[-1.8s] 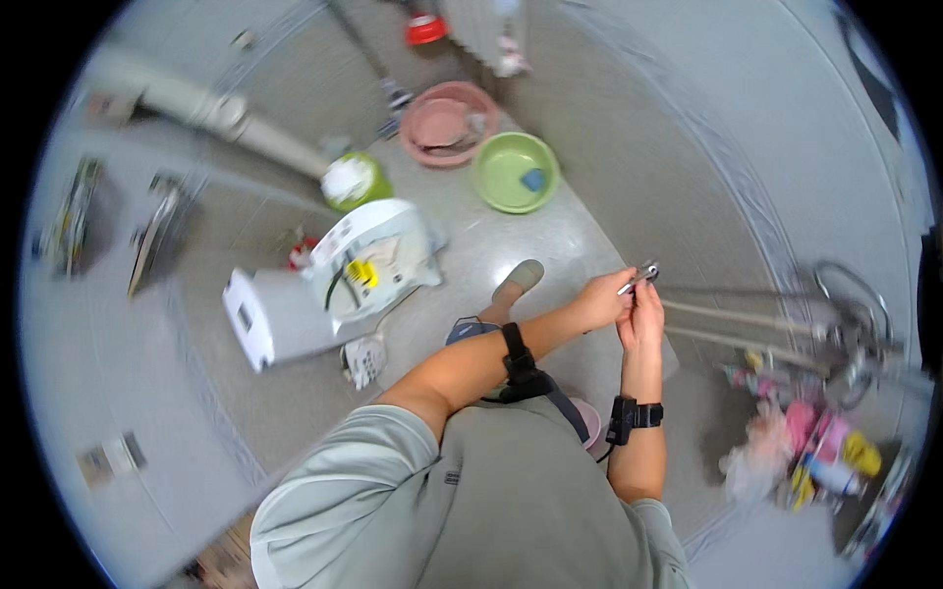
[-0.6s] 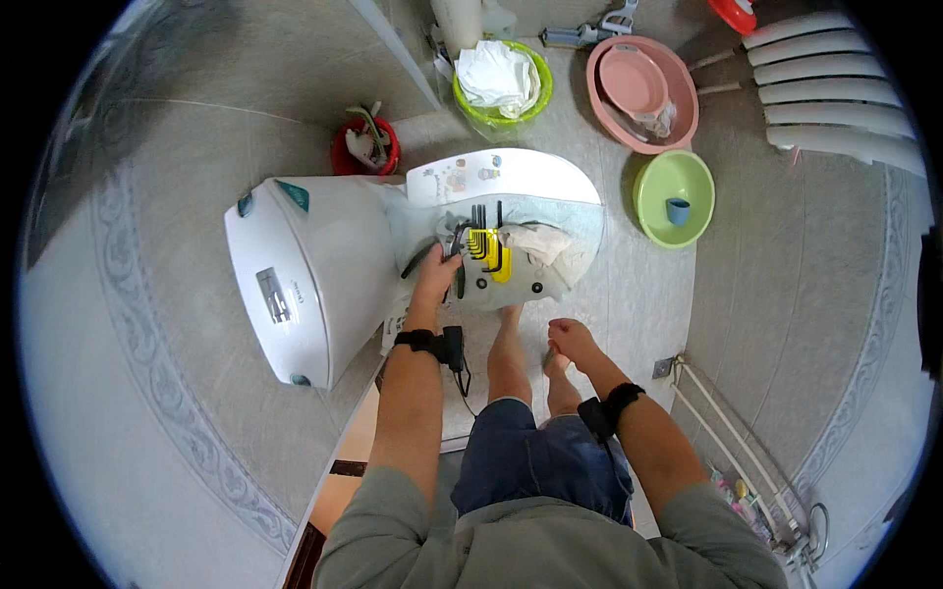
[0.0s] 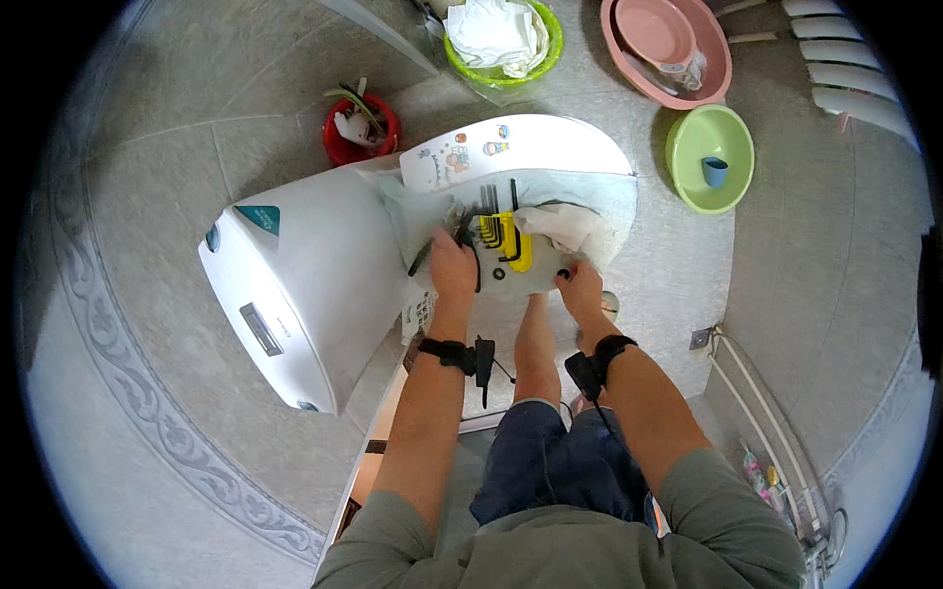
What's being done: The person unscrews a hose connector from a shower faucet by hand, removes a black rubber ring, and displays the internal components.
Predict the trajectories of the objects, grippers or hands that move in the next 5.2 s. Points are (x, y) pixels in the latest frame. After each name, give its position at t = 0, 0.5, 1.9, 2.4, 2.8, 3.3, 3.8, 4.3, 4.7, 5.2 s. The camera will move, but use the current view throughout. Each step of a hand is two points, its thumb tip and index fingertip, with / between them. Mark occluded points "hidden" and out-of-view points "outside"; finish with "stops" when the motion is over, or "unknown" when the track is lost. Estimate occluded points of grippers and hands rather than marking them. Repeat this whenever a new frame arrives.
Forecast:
silver adjustable wrench: (451, 224) (454, 230) (461, 259) (461, 259) (461, 259) (461, 259) (471, 252) (456, 241) (500, 236) (500, 236)
black rubber ring: (563, 274) (566, 272) (584, 254) (584, 277) (610, 278) (673, 298) (669, 345) (606, 323) (593, 313) (668, 346)
black rubber ring: (498, 274) (498, 274) (513, 213) (494, 273) (498, 272) (533, 254) (550, 258) (550, 258) (550, 258) hidden
left hand: (465, 247)/(440, 232) (459, 247)/(437, 236) (519, 209)/(509, 198) (497, 282)/(487, 278) (499, 272)/(487, 270) (528, 257)/(516, 255) (474, 264)/(463, 258) (466, 256)/(451, 254) (462, 238)/(450, 228) (474, 238)/(464, 224)
right hand: (559, 274)/(572, 270) (563, 274)/(565, 274) (582, 257)/(579, 257) (584, 280)/(577, 278) (605, 285)/(602, 276) (655, 300)/(654, 290) (655, 343)/(655, 335) (605, 326)/(601, 316) (593, 317)/(589, 308) (648, 341)/(643, 331)

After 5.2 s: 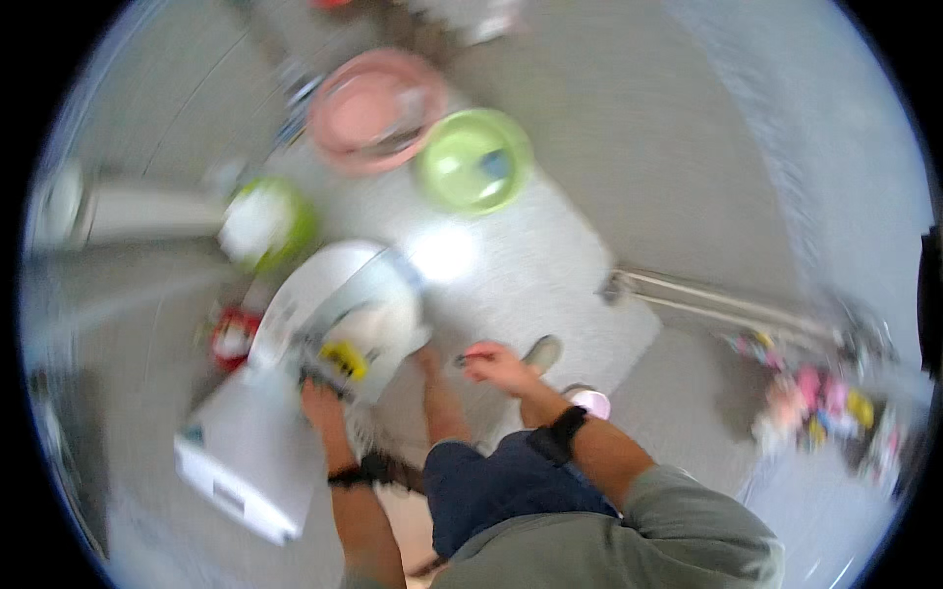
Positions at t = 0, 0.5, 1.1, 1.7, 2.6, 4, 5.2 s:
black rubber ring: (461, 359) (706, 331) (814, 332) (831, 309) (829, 315) stops
left hand: (320, 383)/(310, 378) (709, 338)/(703, 331) (817, 334)/(810, 328) (834, 312)/(830, 304) (826, 323)/(831, 310) stops
right hand: (468, 362)/(462, 357) (710, 338)/(704, 326) (827, 294)/(824, 293) (818, 303)/(822, 297) (819, 312)/(828, 304) (820, 322)/(827, 316) (821, 322)/(830, 315)

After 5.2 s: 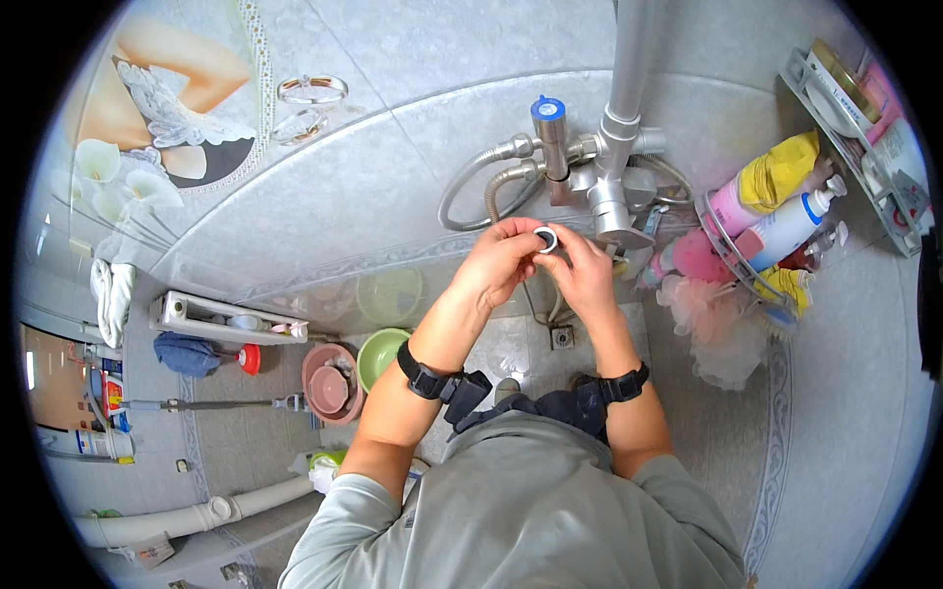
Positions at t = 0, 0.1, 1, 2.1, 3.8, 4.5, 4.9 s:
black rubber ring: (544, 239) (548, 236) (553, 217) hidden hidden hidden hidden
hose with metal connector nut: (545, 239) (548, 237) (554, 217) (558, 207) (565, 185) (575, 187) (576, 184)
left hand: (542, 237)/(546, 231) (545, 236)/(547, 229) (553, 214)/(552, 204) (554, 202)/(562, 196) (556, 191)/(557, 173) (564, 191)/(558, 173) (567, 188)/(563, 171)
right hand: (537, 258)/(551, 224) (540, 253)/(556, 222) (551, 231)/(558, 206) (558, 217)/(564, 195) (562, 197)/(575, 185) (580, 187)/(580, 171) (580, 186)/(578, 172)

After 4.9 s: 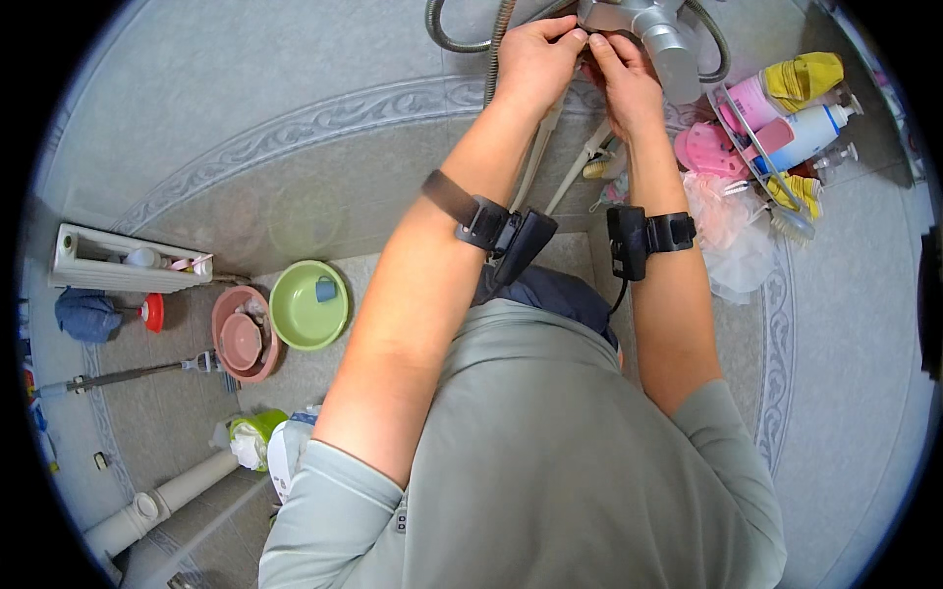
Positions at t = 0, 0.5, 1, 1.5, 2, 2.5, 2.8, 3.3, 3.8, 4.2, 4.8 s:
hose with metal connector nut: (588, 38) (583, 40) (582, 42) (581, 43) (573, 43) (575, 43) (570, 36) (570, 40) (565, 38) stops
right hand: (594, 39)/(587, 31) (594, 38)/(590, 32) (593, 36)/(589, 32) (589, 40)/(585, 32) (586, 38)/(578, 31) (586, 38)/(579, 29) (585, 41)/(576, 28) (582, 37)/(571, 25) (579, 34)/(568, 28) (581, 42)/(572, 32) (566, 48)/(567, 31)

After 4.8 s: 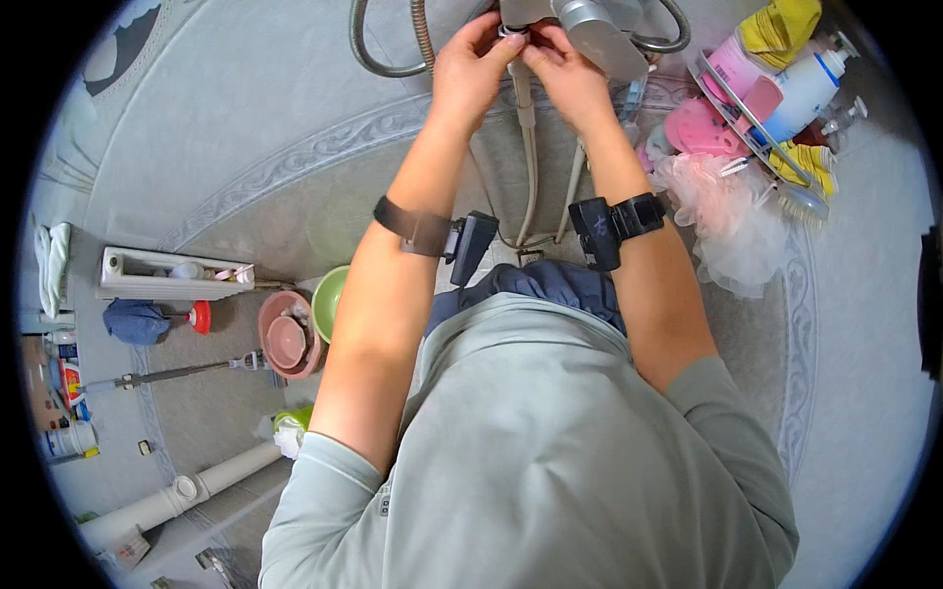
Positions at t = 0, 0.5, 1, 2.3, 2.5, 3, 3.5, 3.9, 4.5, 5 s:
black rubber ring: hidden hidden hidden (526, 49) (523, 56) (525, 65) (486, 68) (480, 78) (487, 74) (515, 76)
hose with metal connector nut: (514, 34) (513, 35) (522, 35) (526, 59) (524, 62) (527, 75) (517, 82) (514, 87) (519, 76) (518, 84)
left hand: (521, 37)/(509, 21) (528, 42)/(514, 20) (529, 36)/(524, 22) (535, 68)/(519, 47) (534, 70)/(517, 53) (524, 70)/(519, 65) (480, 66)/(482, 57) (469, 66)/(480, 73) (478, 64)/(485, 63) (512, 60)/(511, 60)
right hand: (521, 47)/(525, 29) (518, 53)/(523, 31) (525, 50)/(539, 29) (535, 79)/(538, 45) (530, 81)/(536, 47) (526, 95)/(538, 59) (512, 102)/(528, 70) (507, 106)/(524, 71) (513, 93)/(527, 57) (509, 102)/(522, 66)

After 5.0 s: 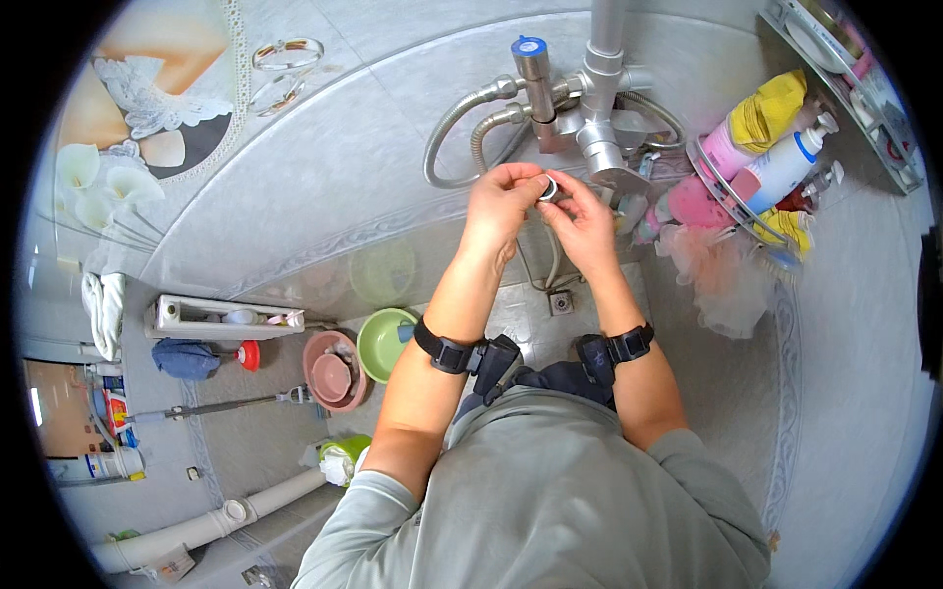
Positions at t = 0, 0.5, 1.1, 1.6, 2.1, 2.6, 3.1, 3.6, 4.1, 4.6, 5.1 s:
black rubber ring: (547, 187) (549, 183) (547, 181) (550, 179) (549, 181) (551, 183) (551, 181) (552, 175) (556, 169) stops
hose with metal connector nut: (548, 188) (549, 183) (547, 181) (551, 179) (550, 181) (551, 183) (551, 181) (553, 176) stops
right hand: (542, 205)/(551, 172) (546, 200)/(555, 169) (545, 198)/(558, 168) (546, 196)/(557, 174) (543, 198)/(558, 167) (546, 202)/(561, 171) (548, 199)/(560, 169) (548, 193)/(560, 167) (549, 188)/(562, 161) stops

